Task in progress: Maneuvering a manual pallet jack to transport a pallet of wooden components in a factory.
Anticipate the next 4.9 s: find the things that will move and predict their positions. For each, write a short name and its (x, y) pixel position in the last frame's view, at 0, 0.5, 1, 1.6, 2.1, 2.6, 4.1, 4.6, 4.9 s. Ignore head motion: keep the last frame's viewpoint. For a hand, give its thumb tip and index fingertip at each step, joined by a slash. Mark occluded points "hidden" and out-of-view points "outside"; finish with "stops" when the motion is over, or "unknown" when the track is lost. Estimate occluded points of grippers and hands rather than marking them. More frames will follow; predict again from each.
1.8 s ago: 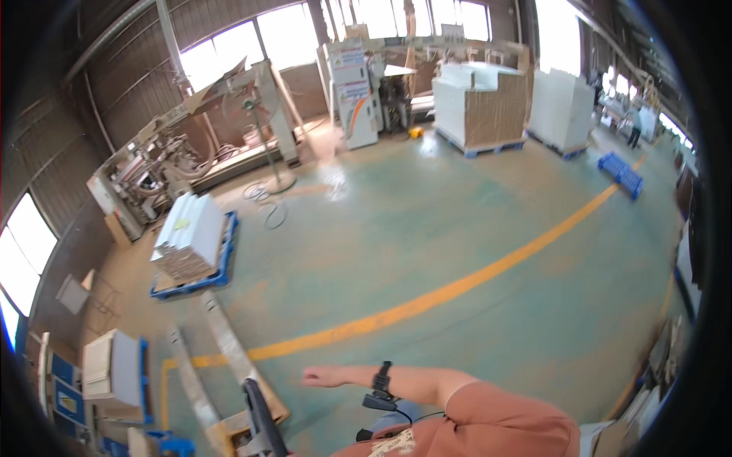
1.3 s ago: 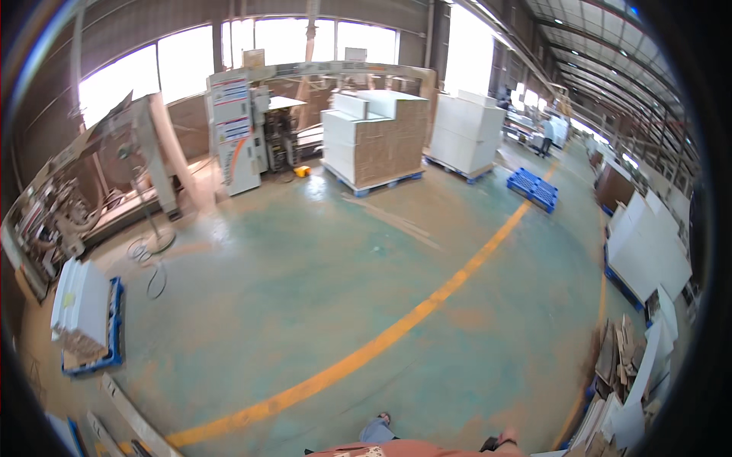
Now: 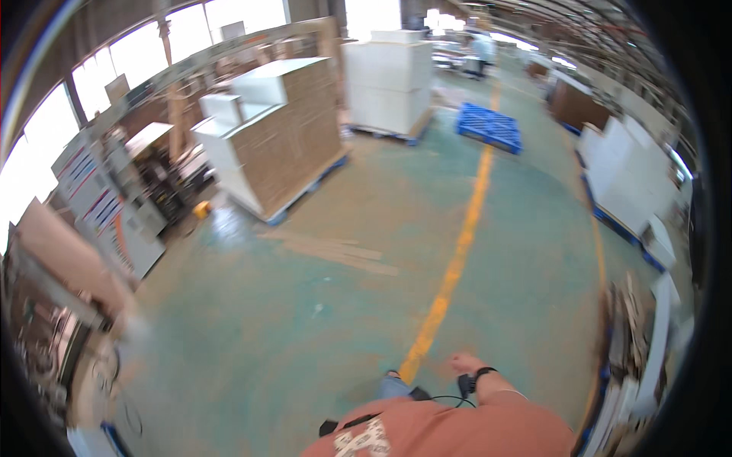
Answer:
yellow manual pallet jack: hidden outside outside (285, 449) (298, 407) (324, 364) stops
left hand: outside outside (235, 398)/(241, 415) (337, 288)/(347, 302) (297, 257)/(305, 266) (287, 384)/(327, 400) (189, 399)/(196, 400) outside/(178, 456) (111, 449)/(116, 451)
right hand: (448, 364)/(451, 367) (399, 243)/(400, 246) (311, 210)/(314, 215) (281, 255)/(267, 267) (297, 251)/(268, 258) (230, 232)/(231, 240) (128, 311)/(132, 313) (121, 316)/(125, 316) (123, 320)/(125, 321)

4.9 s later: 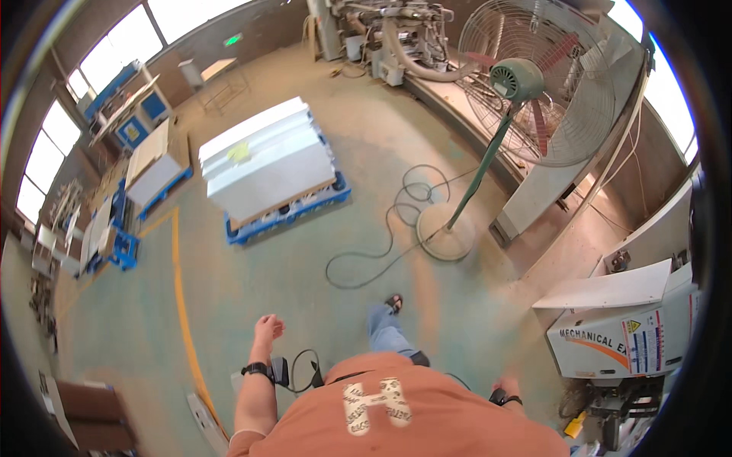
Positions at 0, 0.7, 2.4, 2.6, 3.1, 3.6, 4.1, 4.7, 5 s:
left hand: (274, 315)/(275, 316) (272, 269)/(270, 273) (478, 322)/(479, 321) (489, 350)/(490, 350) unknown
right hand: (500, 377)/(497, 377) (499, 285)/(499, 286) (276, 380)/(273, 377) (281, 426)/(279, 422) outside outside unknown

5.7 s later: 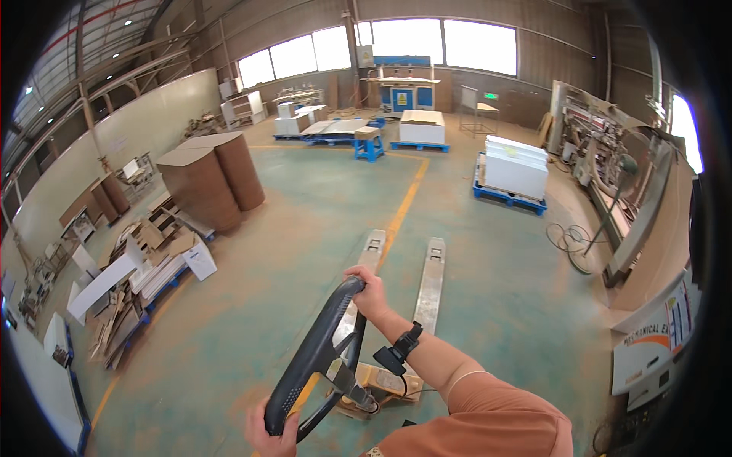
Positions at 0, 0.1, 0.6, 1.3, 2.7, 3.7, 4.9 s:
yellow manual pallet jack: (380, 379) (374, 379) (343, 374) (309, 339) (334, 268) (377, 248) (468, 258)
left hand: (290, 418)/(266, 403) (275, 413)/(252, 402) (199, 365)/(180, 357) (171, 266)/(163, 259) (256, 159)/(253, 159) (358, 126)/(354, 127) (480, 151)/(477, 147)
right hand: (350, 287)/(348, 274) (335, 286)/(333, 273) (279, 272)/(281, 263) (250, 228)/(255, 223) (292, 178)/(297, 175) (335, 161)/(341, 161) (506, 181)/(512, 173)

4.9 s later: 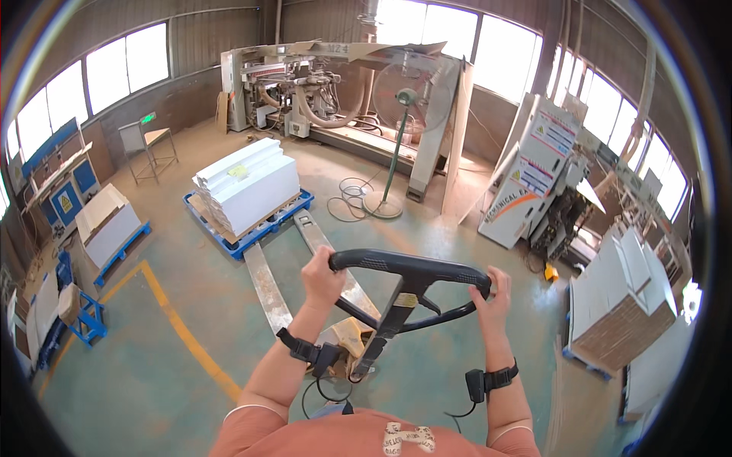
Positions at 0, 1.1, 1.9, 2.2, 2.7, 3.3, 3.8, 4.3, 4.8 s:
yellow manual pallet jack: (348, 338) (355, 213) (348, 186) (384, 188) (417, 214) (430, 237) (464, 237) (486, 238) (477, 241)
left hand: (341, 259)/(333, 257) (321, 184)/(317, 181) (329, 201)/(323, 202) (370, 226)/(371, 229) (455, 292)/(450, 288) (478, 321)/(476, 321) (507, 308)/(504, 308) (513, 270)/(509, 268) (417, 239)/(417, 243)
right hand: (476, 285)/(488, 272) (394, 158)/(401, 157) (409, 179)/(409, 169) (418, 178)/(419, 169) (479, 233)/(472, 227) (498, 272)/(492, 265) (517, 255)/(514, 246) (507, 217)/(507, 205) (485, 199)/(484, 185)

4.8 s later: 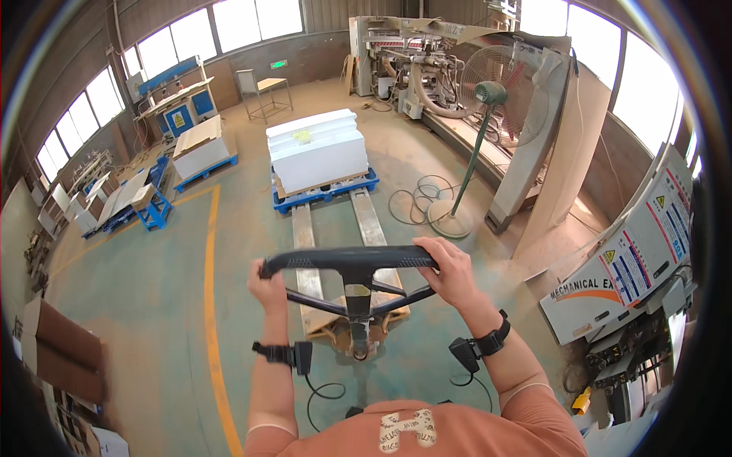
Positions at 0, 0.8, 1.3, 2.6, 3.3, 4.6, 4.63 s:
yellow manual pallet jack: (352, 315) (364, 269) (378, 221) (333, 147) (333, 139) (328, 157) (329, 154)
left hand: (278, 262)/(272, 266) (300, 204)/(293, 209) (298, 188)/(293, 192) (280, 111)/(279, 120) (274, 105)/(274, 115) (343, 196)/(330, 205) (340, 175)/(328, 186)
right hand: (425, 267)/(422, 243) (424, 213)/(429, 193) (401, 158)/(404, 148) (341, 107)/(344, 103) (333, 102)/(335, 97) (379, 197)/(376, 195) (376, 178)/(373, 176)

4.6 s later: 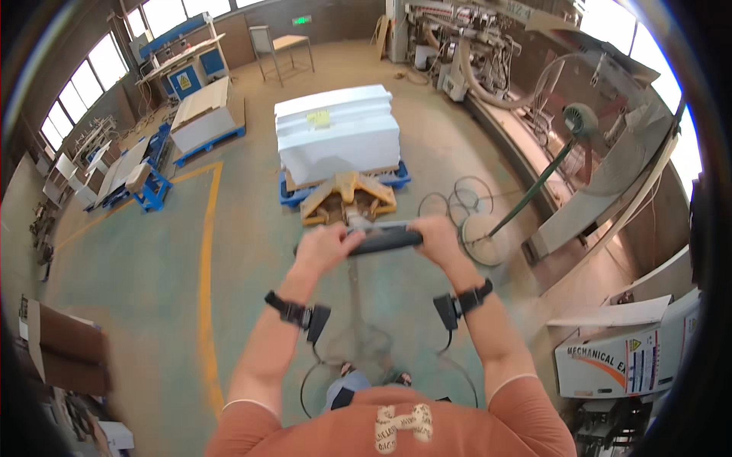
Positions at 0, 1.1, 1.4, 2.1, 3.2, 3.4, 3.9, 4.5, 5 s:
left hand: (364, 237)/(344, 243) (359, 351)/(343, 351) (331, 217)/(316, 231) (315, 210)/(306, 224) (335, 331)/(321, 336) (334, 336)/(321, 339) (320, 290)/(308, 294) (307, 223)/(298, 237) (331, 324)/(319, 328)
right hand: (416, 237)/(412, 235) (402, 347)/(402, 341) (392, 237)/(393, 228) (381, 241)/(380, 230) (388, 339)/(389, 335) (387, 348)/(385, 340) (384, 305)/(385, 301) (380, 256)/(377, 243) (392, 343)/(387, 333)

